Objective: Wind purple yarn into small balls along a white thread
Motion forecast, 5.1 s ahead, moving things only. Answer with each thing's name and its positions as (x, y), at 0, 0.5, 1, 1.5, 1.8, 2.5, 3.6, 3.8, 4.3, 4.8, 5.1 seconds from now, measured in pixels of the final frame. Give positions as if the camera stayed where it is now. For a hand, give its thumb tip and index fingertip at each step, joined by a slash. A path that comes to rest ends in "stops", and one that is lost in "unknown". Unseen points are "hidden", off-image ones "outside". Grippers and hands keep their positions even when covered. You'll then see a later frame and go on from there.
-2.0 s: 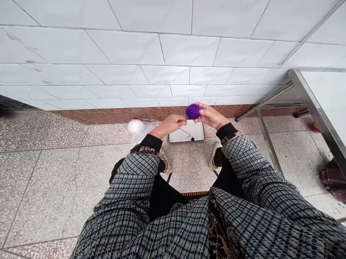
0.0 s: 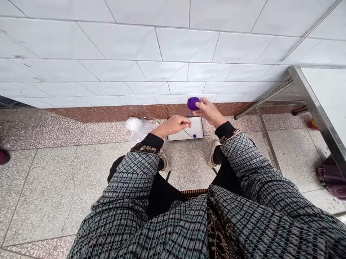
large purple yarn ball: (194, 104) (191, 123) (192, 112) (195, 108) (195, 102) (187, 121) (193, 106) (190, 121) (192, 105) (191, 113) (194, 103)
tiny purple yarn ball: (195, 136) (197, 136) (194, 136) (185, 138) (174, 136) (170, 135) hidden hidden hidden (186, 126) (192, 130)
left hand: (187, 125)/(189, 129) (182, 119)/(184, 122) (186, 126)/(187, 129) (182, 118)/(183, 121) (186, 126)/(186, 130) (180, 115)/(181, 118) (187, 122)/(188, 126) (183, 120)/(184, 123) (184, 119)/(184, 122) (181, 116)/(182, 120) (188, 126)/(188, 130)
right hand: (192, 103)/(195, 101) (193, 123)/(186, 116) (190, 114)/(192, 109) (195, 109)/(189, 106) (194, 96)/(194, 99) (188, 123)/(183, 117) (190, 108)/(192, 104) (188, 124)/(188, 119) (191, 105)/(190, 103) (193, 116)/(188, 110) (192, 103)/(195, 100)

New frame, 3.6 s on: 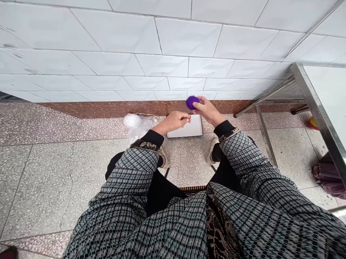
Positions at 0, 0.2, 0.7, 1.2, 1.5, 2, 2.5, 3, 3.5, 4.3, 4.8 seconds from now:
large purple yarn ball: (192, 103) (190, 118) (192, 101) (191, 110) (194, 99) (196, 99) (193, 110) (197, 97) (189, 121) (187, 122) (190, 109)
tiny purple yarn ball: hidden hidden hidden (185, 123) (191, 127) (190, 135) (186, 133) (190, 134) (192, 134) (181, 134) (188, 134)
left hand: (186, 119)/(188, 123) (183, 116)/(184, 119) (183, 116)/(183, 119) (180, 113)/(181, 116) (188, 123)/(187, 127) (183, 117)/(183, 121) (188, 128)/(187, 132) (184, 120)/(184, 124) (181, 116)/(182, 119) (178, 116)/(181, 119) (186, 129)/(186, 133)
right hand: (190, 104)/(192, 100) (188, 121)/(188, 115) (191, 102)/(190, 99) (192, 113)/(188, 107) (193, 99)/(195, 97) (195, 101)/(191, 98) (189, 113)/(192, 107) (194, 97)/(193, 95) (192, 123)/(186, 115) (188, 125)/(184, 117) (187, 110)/(190, 105)

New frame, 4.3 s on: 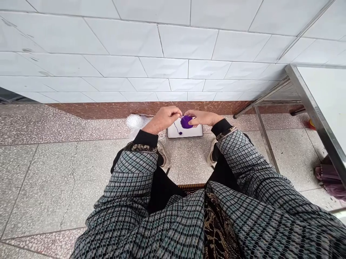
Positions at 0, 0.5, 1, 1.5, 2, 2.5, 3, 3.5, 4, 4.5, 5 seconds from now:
large purple yarn ball: (187, 122) (190, 109) (191, 113) (192, 122) (190, 127) (192, 112) (192, 110) (190, 124) (189, 125) (192, 114) (193, 107)
tiny purple yarn ball: (181, 133) (188, 133) (196, 134) (190, 135) (180, 135) (185, 135) (190, 135) (191, 133) (192, 134) (193, 135) (185, 135)
left hand: (179, 116)/(181, 119) (186, 128)/(186, 132) (182, 126)/(182, 130) (181, 125)/(181, 129) (183, 125)/(184, 128) (187, 130)/(188, 134) (187, 131)/(187, 135) (183, 124)/(184, 128) (181, 121)/(182, 125) (188, 129)/(189, 133) (184, 126)/(185, 129)
right hand: (188, 125)/(184, 117) (187, 110)/(190, 105) (191, 114)/(188, 109) (196, 125)/(188, 116) (191, 130)/(188, 122) (190, 118)/(192, 111) (191, 110)/(192, 106) (188, 129)/(187, 120) (189, 130)/(185, 121) (189, 115)/(192, 111) (192, 108)/(191, 106)

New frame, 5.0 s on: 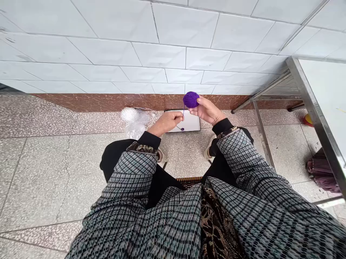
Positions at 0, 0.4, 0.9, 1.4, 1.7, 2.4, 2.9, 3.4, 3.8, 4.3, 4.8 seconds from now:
large purple yarn ball: (191, 100) (187, 123) (189, 113) (192, 98) (191, 108) (191, 102) (186, 123) (190, 114) (186, 119) (188, 124) (193, 98)
tiny purple yarn ball: (182, 129) (181, 129) (178, 129) (176, 128) (177, 129) hidden hidden (193, 128) (193, 129) (196, 130) (193, 128)
left hand: (182, 119)/(183, 123) (179, 116)/(181, 119) (184, 124)/(185, 127) (182, 120)/(182, 124) (184, 122)/(185, 126) (185, 128)/(185, 132) (178, 114)/(180, 118) (185, 124)/(186, 127) (178, 113)/(181, 116) (180, 118)/(182, 121) (186, 124)/(187, 128)
right hand: (190, 101)/(189, 98) (188, 125)/(184, 118) (187, 117)/(188, 110) (188, 102)/(189, 98) (188, 110)/(191, 104) (188, 101)/(191, 100) (187, 126)/(183, 118) (187, 117)/(189, 110) (186, 121)/(183, 113) (189, 125)/(186, 118) (189, 102)/(192, 97)

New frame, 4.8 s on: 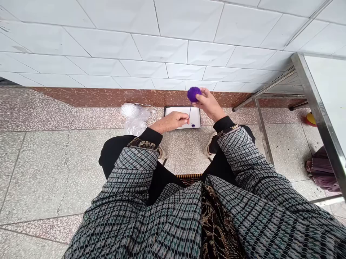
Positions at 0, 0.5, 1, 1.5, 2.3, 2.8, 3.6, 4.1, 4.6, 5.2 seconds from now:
large purple yarn ball: (194, 94) (187, 115) (189, 119) (192, 95) (189, 105) (187, 105) (186, 118) (189, 108) (189, 101) (188, 119)
tiny purple yarn ball: (193, 125) (188, 127) (177, 127) (180, 127) stops
left hand: (186, 121)/(187, 125) (180, 113)/(181, 116) (181, 115)/(183, 118) (185, 121)/(185, 125) (183, 111)/(183, 116) (180, 109)/(181, 113) (177, 107)/(179, 110) (183, 116)/(185, 119) (180, 113)/(181, 116) (179, 109)/(181, 112)
right hand: (189, 99)/(193, 93) (189, 117)/(185, 109) (189, 121)/(187, 114) (190, 95)/(191, 92) (188, 109)/(185, 101) (187, 104)/(186, 101) (185, 119)/(182, 112) (186, 110)/(189, 104) (188, 99)/(188, 97) (187, 120)/(184, 114)

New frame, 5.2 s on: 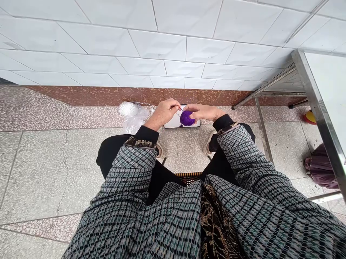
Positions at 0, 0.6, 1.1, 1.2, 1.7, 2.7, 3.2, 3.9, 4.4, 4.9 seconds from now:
large purple yarn ball: (187, 118) (188, 117) (191, 96) (190, 107) (193, 92) (193, 89) (184, 103) (189, 116) (184, 107) (187, 104)
left hand: (178, 108)/(180, 111) (180, 112)/(183, 115) (184, 119)/(186, 122) (183, 117)/(185, 120) (181, 113)/(183, 117) (183, 115)/(183, 119) (180, 114)/(182, 115) (182, 113)/(183, 117) (179, 115)/(180, 116) (181, 114)/(183, 118)
right hand: (186, 119)/(183, 112) (187, 118)/(187, 111) (188, 97)/(192, 93) (187, 108)/(190, 102) (190, 95)/(190, 92) (191, 87)/(189, 90) (185, 108)/(184, 97) (190, 121)/(187, 114) (186, 109)/(183, 101) (186, 107)/(186, 99)

